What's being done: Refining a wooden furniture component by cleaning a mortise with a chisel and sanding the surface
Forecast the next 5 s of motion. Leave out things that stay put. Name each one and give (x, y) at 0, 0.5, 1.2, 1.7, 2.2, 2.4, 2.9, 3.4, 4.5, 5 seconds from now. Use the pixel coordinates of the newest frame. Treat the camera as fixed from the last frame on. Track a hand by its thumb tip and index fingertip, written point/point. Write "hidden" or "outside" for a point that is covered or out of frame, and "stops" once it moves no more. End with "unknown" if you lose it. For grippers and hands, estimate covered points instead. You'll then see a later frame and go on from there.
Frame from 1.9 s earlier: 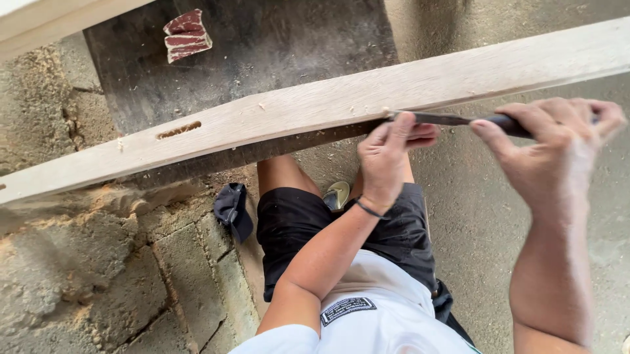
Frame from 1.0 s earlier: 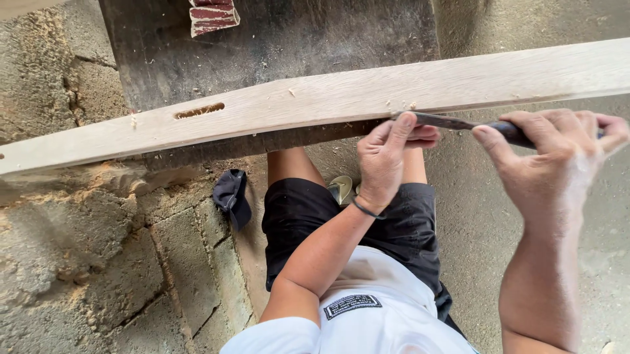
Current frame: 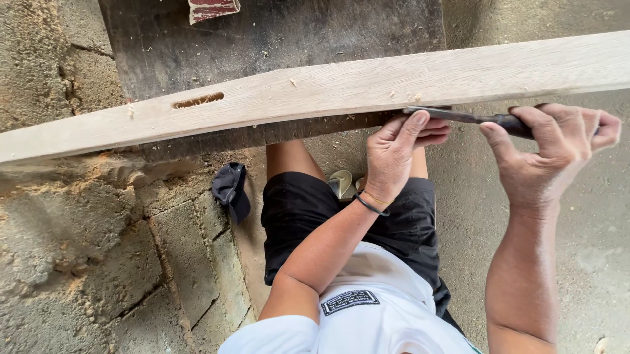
dark-handled chisel: (496, 123) (490, 120) (443, 115) (491, 121) (498, 115) (482, 112) (461, 112) (408, 112) outside outside
left hand: (420, 121)/(433, 116) (418, 115)/(430, 112) (371, 114)/(385, 111) (422, 110)/(436, 108) (424, 110)/(437, 108) (408, 111)/(420, 106) (389, 109)/(401, 107) (335, 115)/(348, 111) (575, 164)/(620, 125) (515, 126)/(540, 66)
right hand: (475, 118)/(509, 119) (472, 118)/(508, 114) (434, 111)/(465, 107) (477, 116)/(510, 112) (480, 115)/(516, 110) (469, 109)/(501, 109) (447, 111)/(481, 109) (400, 109)/(426, 105) outside outside

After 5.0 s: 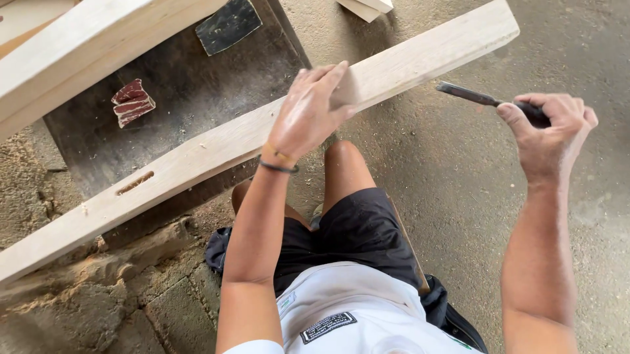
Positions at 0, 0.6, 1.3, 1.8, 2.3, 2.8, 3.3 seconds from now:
dark-handled chisel: (507, 106) (511, 83) (500, 82) (475, 82) (445, 87) (412, 95) (367, 117)
left hand: (355, 111)/(346, 60) (440, 92)/(445, 89) (432, 91)/(438, 90) (404, 98)/(412, 95) (377, 104)/(383, 101) (345, 113)/(353, 111) (304, 139)/(311, 134)
right hand: (500, 100)/(517, 101) (495, 83)/(516, 73) (487, 83)/(509, 72) (463, 85)/(486, 68) (433, 90)/(455, 74) (402, 99)/(418, 81) (356, 119)/(373, 103)

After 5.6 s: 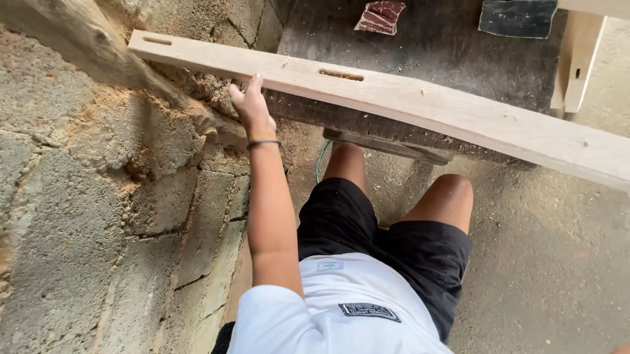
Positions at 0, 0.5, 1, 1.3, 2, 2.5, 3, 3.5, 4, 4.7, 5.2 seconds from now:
long curved wooden piece with mortises: (417, 102) (433, 75) (399, 64) (475, 91) (522, 94) stops
left hand: (260, 68)/(236, 78) (279, 27)/(260, 22) (246, 13)/(229, 6) (360, 40)/(356, 6) outside outside outside outside outside outside outside

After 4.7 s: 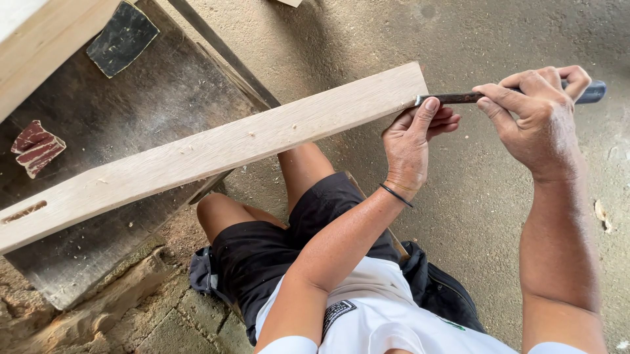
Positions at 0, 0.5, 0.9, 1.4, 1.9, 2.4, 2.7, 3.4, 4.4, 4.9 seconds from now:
dark-handled chisel: (507, 95) (480, 95) (511, 101) (478, 99) (504, 100) (505, 101) (490, 101) (484, 117) (355, 162) (359, 153)
left hand: (431, 106)/(439, 105) (397, 113)/(409, 110) (428, 112)/(438, 111) (398, 116)/(407, 116) (428, 111)/(434, 109) (430, 112)/(436, 111) (416, 112)/(421, 111) (388, 147)/(369, 118) (357, 184)/(343, 181) (364, 169)/(349, 166)
right hand: (482, 95)/(478, 92) (450, 96)/(446, 93) (484, 97)/(481, 96) (450, 99)/(448, 97) (477, 99)/(478, 95) (478, 99)/(479, 96) (461, 99)/(461, 95) (475, 113)/(474, 113) (396, 120)/(390, 128) (413, 110)/(408, 119)

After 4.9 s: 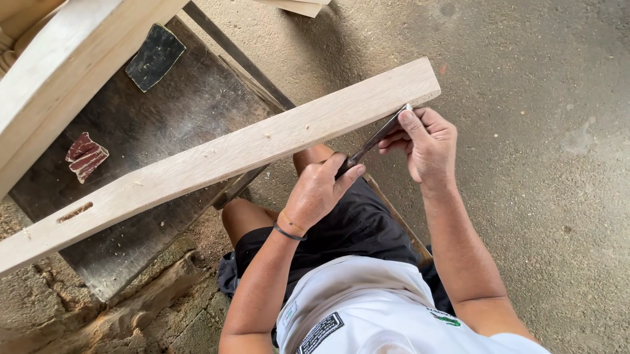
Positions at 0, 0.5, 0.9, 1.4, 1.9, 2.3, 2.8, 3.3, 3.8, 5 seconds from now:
dark-handled chisel: (358, 155) (359, 156) (382, 158) (478, 146) (510, 112) (503, 108) (475, 112) (496, 111) (472, 117) (525, 97)
left hand: (362, 171)/(349, 168) (365, 170)/(352, 169) (384, 176)/(374, 179) (449, 133)/(454, 129) (455, 110)/(459, 104) (442, 113)/(446, 107) (410, 125)/(416, 120) (430, 121)/(435, 116) (405, 130)/(411, 127) (465, 104)/(462, 93)
right hand: (409, 113)/(405, 122) (413, 109)/(409, 118) (386, 148)/(381, 138) (468, 140)/(461, 154) (475, 108)/(488, 112) (459, 108)/(479, 113) (429, 113)/(453, 119) (449, 110)/(471, 113) (425, 119)/(448, 123) (480, 97)/(501, 103)

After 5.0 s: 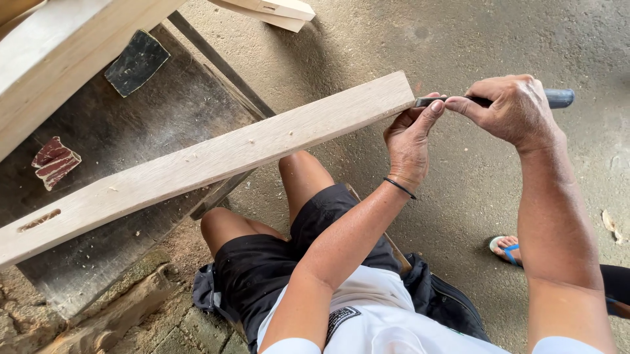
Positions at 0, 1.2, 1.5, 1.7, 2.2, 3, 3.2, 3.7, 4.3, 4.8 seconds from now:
dark-handled chisel: (492, 100) (465, 114) (390, 168) (373, 167) (359, 163) (387, 145) (392, 165) (374, 172) (404, 167) (461, 130)
long curved wooden piece with mortises: (115, 197) (115, 197) (104, 224) (108, 215) (103, 214) (102, 222) (104, 218) (112, 214) (115, 215) (117, 211)
left hand: (436, 108)/(433, 98) (430, 151)/(428, 142) (401, 127)/(383, 60) (391, 123)/(382, 68) (388, 119)/(385, 74) (401, 114)/(377, 83) (381, 121)/(386, 79) (394, 123)/(391, 79) (412, 102)/(405, 108) (439, 141)/(437, 116)
right hand: (451, 101)/(472, 107) (452, 106)/(451, 120) (395, 153)/(386, 155) (389, 146)/(376, 144) (379, 137)/(370, 138) (411, 116)/(401, 118) (416, 136)/(404, 137) (392, 144)/(381, 147) (429, 140)/(419, 139) (454, 127)/(450, 141)

